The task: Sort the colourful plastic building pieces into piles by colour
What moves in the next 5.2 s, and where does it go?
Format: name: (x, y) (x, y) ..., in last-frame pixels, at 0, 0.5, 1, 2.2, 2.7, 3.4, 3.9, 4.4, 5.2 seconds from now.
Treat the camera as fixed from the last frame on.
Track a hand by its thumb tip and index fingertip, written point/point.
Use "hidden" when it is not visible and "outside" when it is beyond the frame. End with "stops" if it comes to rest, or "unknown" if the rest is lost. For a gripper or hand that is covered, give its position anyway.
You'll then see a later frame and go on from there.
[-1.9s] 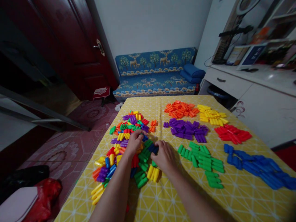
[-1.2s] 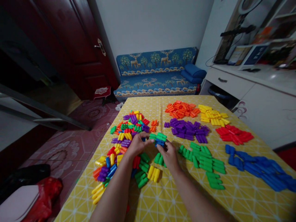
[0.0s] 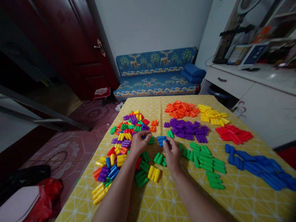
blue building piece: (161, 141) (160, 141) (159, 144) (248, 155) hidden hidden hidden hidden hidden
small blue building piece: (144, 137) (142, 136) (152, 132) (155, 134) (179, 158) (230, 150) hidden hidden hidden
left hand: (151, 135)/(151, 133) (150, 132)/(151, 133) (141, 124)/(153, 125) (154, 132)/(157, 138) (177, 157)/(174, 159) (162, 172)/(166, 154) (163, 160)/(164, 151) (169, 152)/(165, 147) (151, 146)/(157, 140)
right hand: (165, 141)/(164, 139) (162, 141)/(161, 140) (162, 142)/(162, 139) (245, 148)/(244, 146) (175, 157)/(172, 150) (210, 152)/(208, 146) (182, 155)/(181, 148) (168, 154)/(165, 145) (184, 153)/(181, 149)

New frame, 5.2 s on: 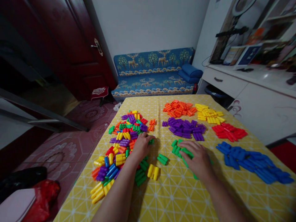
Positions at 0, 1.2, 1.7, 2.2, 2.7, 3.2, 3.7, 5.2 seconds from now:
bunch of green building pieces: hidden hidden hidden (137, 129) (137, 127) (150, 136) (161, 147) (173, 149)
left hand: (149, 145)/(155, 138) (165, 147)/(166, 136) (155, 147)/(163, 142) (152, 143)/(157, 141) (142, 138)/(144, 129) (154, 138)/(152, 135) (167, 146)/(162, 147) (174, 165)/(173, 141)
right hand: (182, 151)/(178, 146) (175, 149)/(174, 141) (172, 150)/(171, 144) (169, 151)/(164, 147) (167, 154)/(162, 150) (166, 152)/(165, 143) (166, 156)/(165, 143) (175, 153)/(173, 141)

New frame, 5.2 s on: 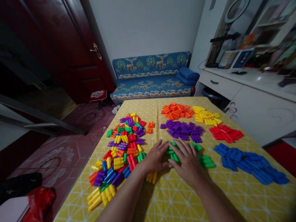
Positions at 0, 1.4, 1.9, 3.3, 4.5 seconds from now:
orange building piece: (151, 125) (153, 125) (152, 126) (150, 147) (172, 111)
orange building piece: (149, 131) hidden hidden hidden (150, 140)
left hand: (172, 168)/(171, 143) (153, 132)/(155, 122) (154, 133)/(158, 128) (132, 132)/(148, 131) (153, 143)/(154, 140)
right hand: (173, 156)/(171, 144) (154, 150)/(154, 141) (156, 148)/(157, 140) (151, 153)/(149, 144) (169, 113)/(169, 110)

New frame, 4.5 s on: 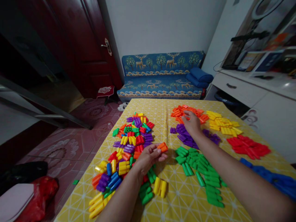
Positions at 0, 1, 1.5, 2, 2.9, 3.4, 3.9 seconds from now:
orange building piece: (162, 147) (192, 114) hidden hidden hidden hidden hidden
yellow building piece: (160, 187) (160, 187) (160, 187) (161, 152) (162, 152) (161, 166) (171, 174)
red building piece: (150, 125) (150, 125) (150, 125) (150, 125) (155, 132) (152, 144) (153, 142)
left hand: (165, 150)/(165, 147) (162, 148)/(162, 145) (154, 142)/(155, 142) (166, 142)/(166, 141) (158, 136)/(159, 130) (154, 141)/(152, 136) (159, 147)/(152, 135)
right hand: (182, 117)/(182, 113) (189, 114)/(190, 111) (162, 188)/(159, 165) (160, 154)/(160, 142) (166, 157)/(160, 145) (165, 167)/(160, 166) (176, 172)/(170, 168)

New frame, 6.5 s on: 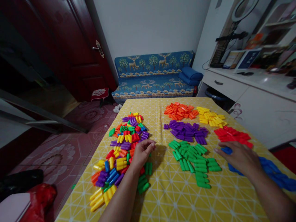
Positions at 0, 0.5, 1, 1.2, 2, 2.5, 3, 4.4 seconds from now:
purple building piece: (144, 136) (144, 136) (144, 136) (146, 134) (155, 141) (160, 124) (168, 126) (168, 135)
left hand: (156, 144)/(156, 145) (155, 143)/(156, 144) (143, 134)/(145, 132) (143, 135)/(148, 126) (154, 143)/(155, 140) (160, 125)/(158, 123) (169, 131)/(170, 126) (167, 133)/(169, 130)
right hand: (218, 151)/(220, 146) (213, 154)/(212, 148) (158, 153)/(155, 151) (159, 153)/(155, 153) (158, 149)/(159, 141) (158, 154)/(154, 151) (158, 155)/(153, 155) (159, 155)/(154, 154)

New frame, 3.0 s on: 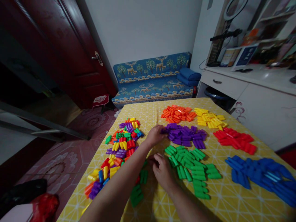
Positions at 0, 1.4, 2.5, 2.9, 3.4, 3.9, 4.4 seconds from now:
purple building piece: (164, 131) (164, 140) stops
blue building piece: (140, 134) (140, 134) (158, 154) (157, 155) (192, 170) (257, 197) hidden
green building piece: (137, 131) (137, 131) (149, 154) (145, 147) (150, 153) stops
left hand: (166, 136)/(166, 130) (163, 137)/(165, 134) (157, 154)/(154, 157) (147, 148)/(149, 144) (148, 150)/(151, 147) (150, 151)/(152, 148) (150, 151)/(153, 149)
right hand: (154, 162)/(148, 162) (155, 162)/(150, 162) (158, 154)/(157, 148) (156, 156)/(156, 152) (156, 174)/(150, 172) (251, 194)/(246, 188) (217, 179)/(213, 173)

